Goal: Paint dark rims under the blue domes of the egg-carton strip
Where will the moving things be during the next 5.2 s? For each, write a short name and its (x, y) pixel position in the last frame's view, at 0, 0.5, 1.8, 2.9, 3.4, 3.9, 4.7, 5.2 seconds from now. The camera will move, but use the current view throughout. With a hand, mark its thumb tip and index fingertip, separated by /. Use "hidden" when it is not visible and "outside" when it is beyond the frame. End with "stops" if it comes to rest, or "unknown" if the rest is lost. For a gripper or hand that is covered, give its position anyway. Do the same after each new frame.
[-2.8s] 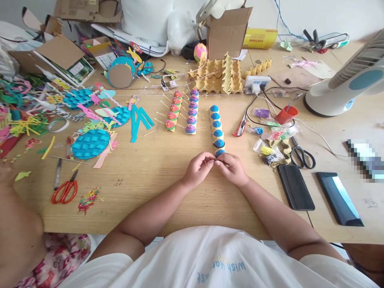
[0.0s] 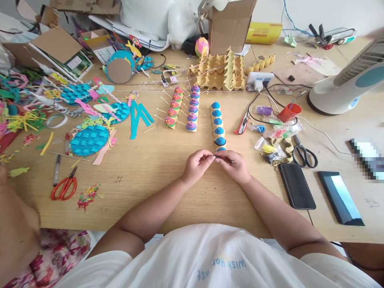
right hand: (215, 159)/(213, 155) (220, 155)/(219, 161) (217, 158)/(218, 160) (217, 158)/(217, 158) (218, 158)/(222, 166) (220, 156)/(223, 167) (216, 158)/(215, 157) (216, 160)/(216, 163)

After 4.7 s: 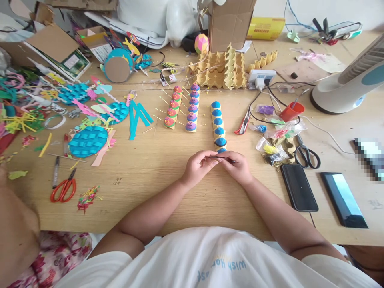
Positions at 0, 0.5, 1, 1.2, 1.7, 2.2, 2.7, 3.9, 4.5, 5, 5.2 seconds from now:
thin black clay string: (219, 157) (219, 158) (218, 157) (219, 157) (219, 157) (219, 157) (219, 157) (222, 158) (219, 157) (229, 145) (228, 145)
left hand: (218, 161)/(216, 155) (216, 158)/(215, 159) (215, 158)/(214, 157) (215, 157)/(214, 158) (216, 158)/(214, 160) (214, 157)/(213, 157) (217, 159)/(215, 155) (213, 156)/(216, 156) (214, 157)/(214, 156) (212, 155)/(210, 144) (213, 158)/(212, 144)
right hand: (216, 159)/(215, 158) (216, 161)/(216, 164) (217, 158)/(215, 158) (217, 158)/(215, 158) (218, 157)/(217, 160) (217, 158)/(215, 158) (220, 156)/(218, 159) (223, 155)/(223, 164) (217, 160)/(215, 155) (228, 145)/(226, 148) (228, 145)/(226, 149)

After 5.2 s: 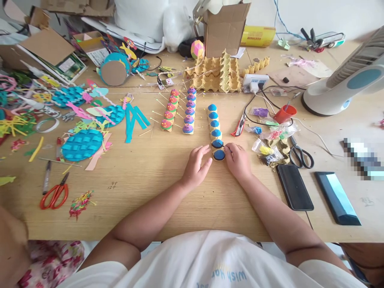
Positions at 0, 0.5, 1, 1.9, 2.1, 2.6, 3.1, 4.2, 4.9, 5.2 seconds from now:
egg-carton strip with blue domes: (215, 130) (214, 138) (213, 142) stops
thin black clay string: (225, 146) (219, 150) (217, 149) (214, 155) (212, 155) (213, 153) stops
left hand: (210, 159)/(209, 146) (207, 157)/(208, 148) (207, 156)/(208, 146) (206, 152)/(205, 153) (204, 151)/(204, 151) (206, 150)/(204, 150) (211, 144)/(208, 145) (208, 151)/(209, 153) stops
right hand: (225, 147)/(223, 151) (220, 152)/(219, 153) (222, 149)/(219, 151) (214, 157)/(212, 154) (215, 156)/(212, 150) (217, 155)/(215, 154) (220, 152)/(218, 152) stops

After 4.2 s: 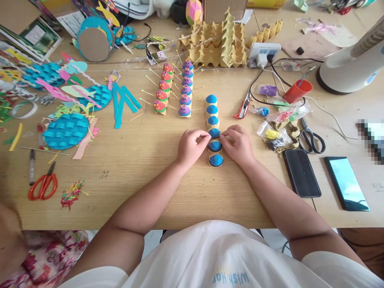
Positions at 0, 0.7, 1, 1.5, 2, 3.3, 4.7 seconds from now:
left hand: (208, 136)/(209, 138) (208, 135)/(207, 137) (208, 135)/(207, 137) (207, 133)/(206, 134) (204, 132)/(205, 134) (202, 127)/(206, 136) (201, 126)/(205, 133)
right hand: (221, 135)/(220, 138) (220, 135)/(221, 137) (220, 134)/(221, 137) (221, 133)/(220, 135) (224, 132)/(222, 134) (230, 137)/(221, 131) (228, 139)/(221, 133)

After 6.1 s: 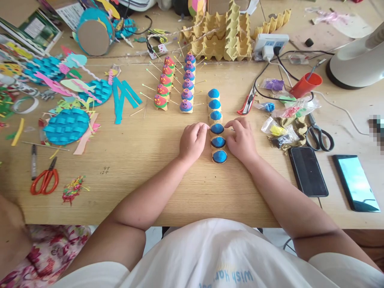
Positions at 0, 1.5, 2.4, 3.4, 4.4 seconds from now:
egg-carton strip with blue domes: (217, 124) (220, 117) (213, 116) (216, 118) (218, 118)
thin black clay string: (217, 133) (220, 131) (214, 125) (217, 128) (219, 129)
left hand: (205, 123)/(209, 130) (215, 129)/(215, 128) (209, 126)/(210, 123) (213, 127)/(213, 125) (216, 127)/(215, 127)
right hand: (232, 136)/(224, 129) (226, 130)/(225, 129) (234, 125)/(232, 130) (228, 128)/(231, 129) (226, 129)/(228, 130)

